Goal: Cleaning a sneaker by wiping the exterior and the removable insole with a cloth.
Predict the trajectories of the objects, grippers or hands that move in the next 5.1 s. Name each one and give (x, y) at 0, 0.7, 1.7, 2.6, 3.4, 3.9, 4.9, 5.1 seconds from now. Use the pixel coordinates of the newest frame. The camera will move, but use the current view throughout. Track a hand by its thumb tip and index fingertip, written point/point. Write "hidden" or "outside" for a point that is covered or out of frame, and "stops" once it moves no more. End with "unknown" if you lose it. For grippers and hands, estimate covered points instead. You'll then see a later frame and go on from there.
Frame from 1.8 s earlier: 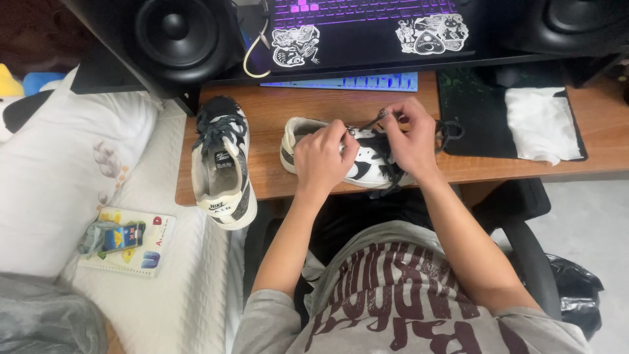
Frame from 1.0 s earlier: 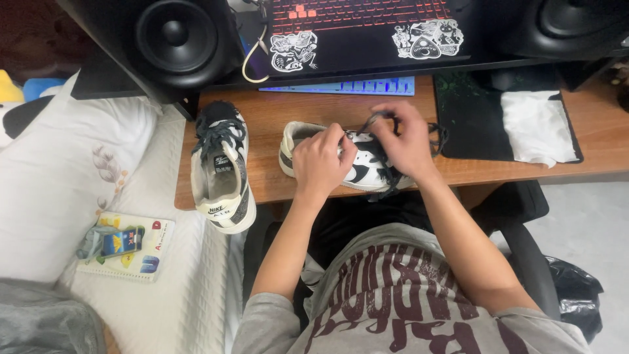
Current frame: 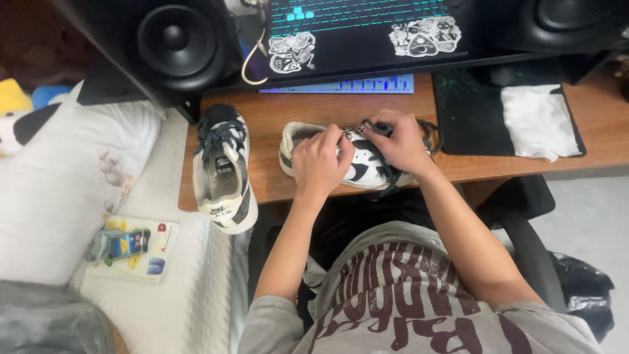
black shoelace: (385, 132) (388, 130) (380, 132) (389, 127) (386, 127) (388, 125) (391, 133) (409, 121)
left hand: (345, 140)/(338, 145) (345, 139)/(339, 142) (344, 140)/(338, 142) (345, 139)/(340, 141) (345, 138)/(340, 140) (345, 140)/(341, 127) (345, 139)/(341, 142) (339, 137)/(338, 146)
right hand: (360, 130)/(366, 129) (368, 117)/(369, 122) (355, 133)/(360, 130) (376, 116)/(375, 118) (368, 120)/(370, 125) (394, 108)/(418, 122) (394, 120)/(393, 111) (427, 86)/(430, 74)

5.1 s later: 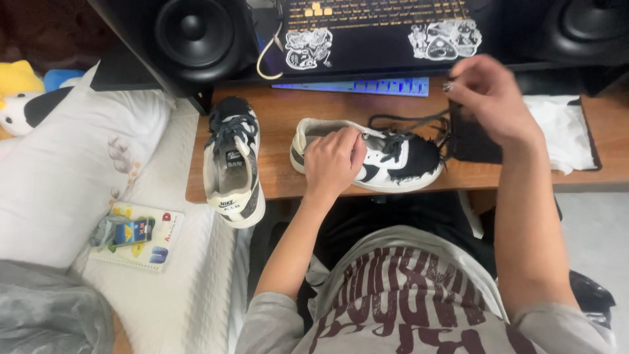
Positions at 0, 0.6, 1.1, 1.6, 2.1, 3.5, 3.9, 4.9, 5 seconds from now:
black shoelace: (428, 123) (432, 118) (430, 120) (427, 127) (414, 132) (408, 145) (411, 131) (406, 152) (418, 143)
right hand: (449, 88)/(453, 76) (383, 158)/(384, 152) (393, 144)/(396, 143) (388, 154)/(397, 153) (390, 153)/(397, 146) (375, 160)/(394, 159) (396, 138)/(404, 145) (379, 160)/(396, 160) (390, 149)/(402, 151)

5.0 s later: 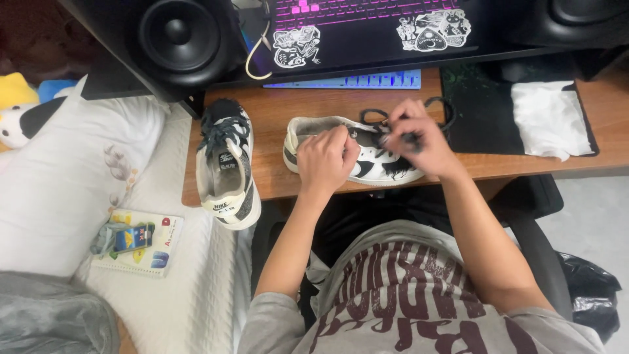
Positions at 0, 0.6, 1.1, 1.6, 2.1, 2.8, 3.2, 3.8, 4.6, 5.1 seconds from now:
black shoelace: (411, 138) (413, 141) (410, 153) (413, 149) (426, 145) (417, 153) (413, 152) (420, 149) (439, 141) (397, 153)
right hand: (382, 145)/(395, 147) (378, 147)/(395, 152) (369, 149)/(391, 157) (370, 155)/(390, 155) (388, 134)/(402, 144) (382, 148)/(396, 148) (380, 147)/(395, 155) (387, 139)/(397, 150) (424, 108)/(418, 125) (365, 166)/(390, 151)

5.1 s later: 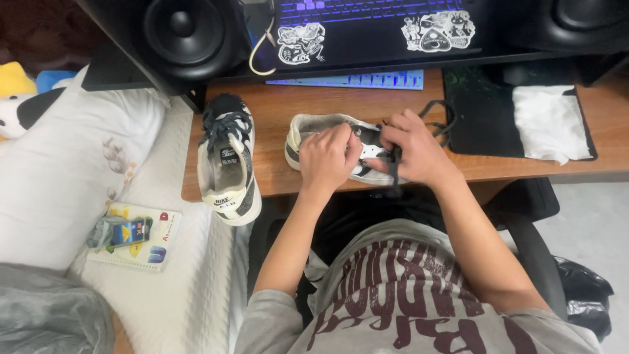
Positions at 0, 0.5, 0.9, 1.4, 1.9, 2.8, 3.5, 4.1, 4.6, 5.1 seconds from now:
black shoelace: (399, 152) (398, 160) (402, 159) (451, 117) (456, 138) stops
left hand: (352, 136)/(345, 146) (353, 136)/(345, 145) (362, 131)/(347, 143) (351, 131)/(346, 147) (349, 132)/(346, 138) (351, 132)/(348, 131) stops
right hand: (366, 165)/(392, 151) (375, 166)/(388, 163) (382, 186)/(389, 177) (480, 93)/(480, 95) (452, 110)/(446, 99) (377, 136)/(380, 129) (387, 129)/(390, 122) (392, 127)/(395, 129) (390, 118)/(392, 130) (381, 119)/(384, 130)

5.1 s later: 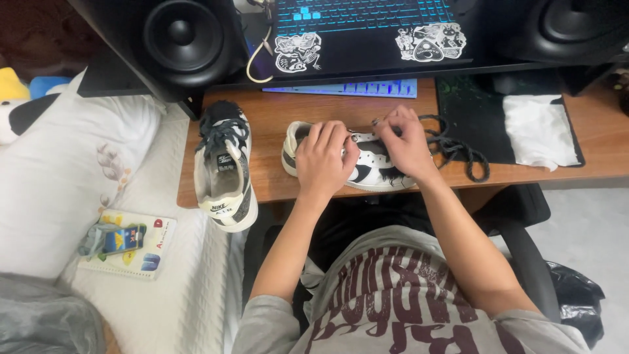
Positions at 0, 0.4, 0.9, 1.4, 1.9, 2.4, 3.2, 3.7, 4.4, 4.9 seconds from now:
black shoelace: (444, 146) (443, 145) (444, 146) (443, 145) (442, 146) (441, 146) (434, 138) (440, 146) (407, 122) (409, 124)
right hand: (376, 127)/(380, 138) (367, 136)/(378, 139) (397, 117)/(399, 133) (375, 132)/(384, 140) (370, 132)/(380, 138) (379, 124)/(389, 135) (408, 119)/(413, 132) (372, 128)/(386, 139) (423, 118)/(389, 103) (382, 128)/(416, 109)

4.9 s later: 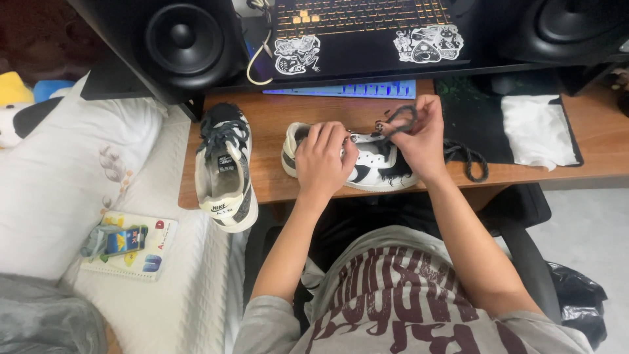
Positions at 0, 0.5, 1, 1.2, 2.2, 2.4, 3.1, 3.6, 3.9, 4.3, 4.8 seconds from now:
black shoelace: (407, 124) (431, 145) (409, 147) (402, 150) (408, 151) (395, 154) (394, 155) (401, 157) (397, 155) (389, 157) (395, 155)
right hand: (381, 128)/(414, 109) (363, 135)/(385, 143) (384, 123)/(391, 135) (371, 131)/(384, 140) (382, 120)/(392, 135) (366, 132)/(382, 141) (371, 129)/(382, 141) (369, 134)/(389, 139) (373, 128)/(382, 140) (367, 134)/(383, 144) (370, 132)/(385, 141)

